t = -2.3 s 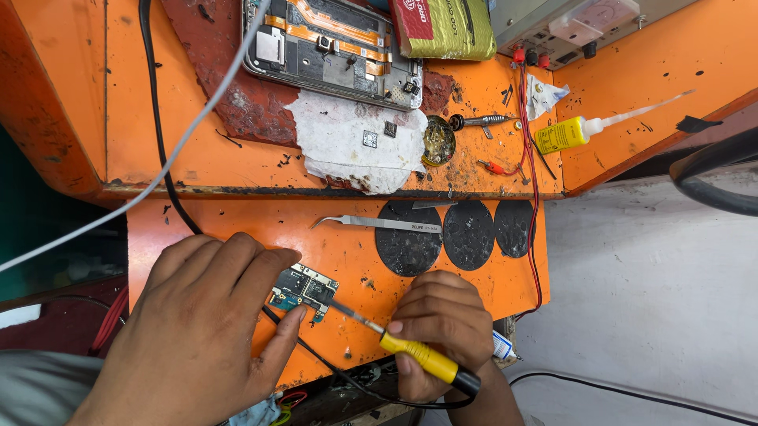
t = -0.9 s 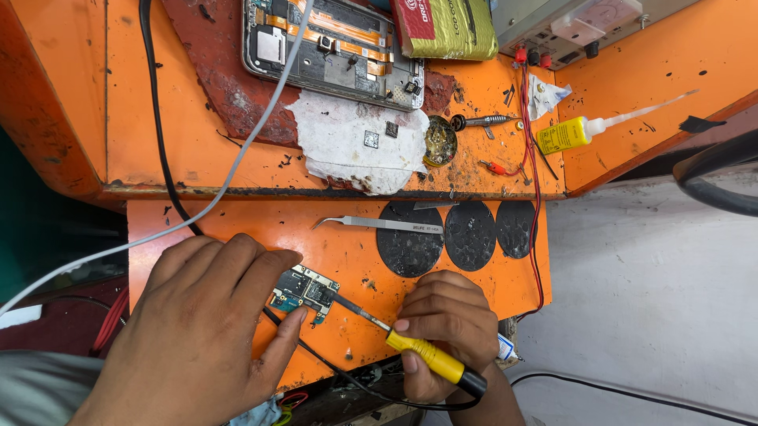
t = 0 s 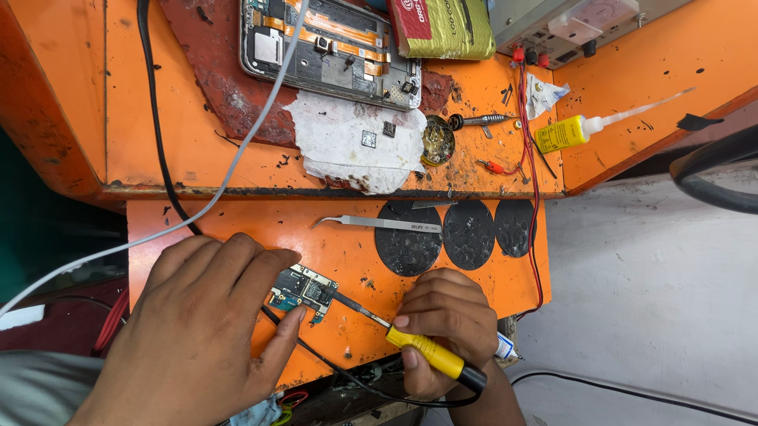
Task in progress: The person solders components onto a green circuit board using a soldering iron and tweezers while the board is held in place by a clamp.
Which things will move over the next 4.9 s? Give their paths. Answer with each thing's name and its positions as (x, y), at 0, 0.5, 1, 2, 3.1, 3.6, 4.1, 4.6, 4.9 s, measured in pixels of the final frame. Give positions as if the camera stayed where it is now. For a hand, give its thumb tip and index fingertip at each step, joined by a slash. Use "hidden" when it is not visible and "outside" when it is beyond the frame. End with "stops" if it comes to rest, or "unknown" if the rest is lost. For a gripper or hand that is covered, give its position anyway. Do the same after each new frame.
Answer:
right hand: (403, 338)/(404, 321) (404, 340)/(405, 323) (403, 341)/(403, 324) (405, 346)/(405, 330) (404, 353)/(402, 334) (403, 354)/(401, 335) (401, 352)/(399, 335) (401, 352)/(399, 332) (403, 343)/(405, 325)

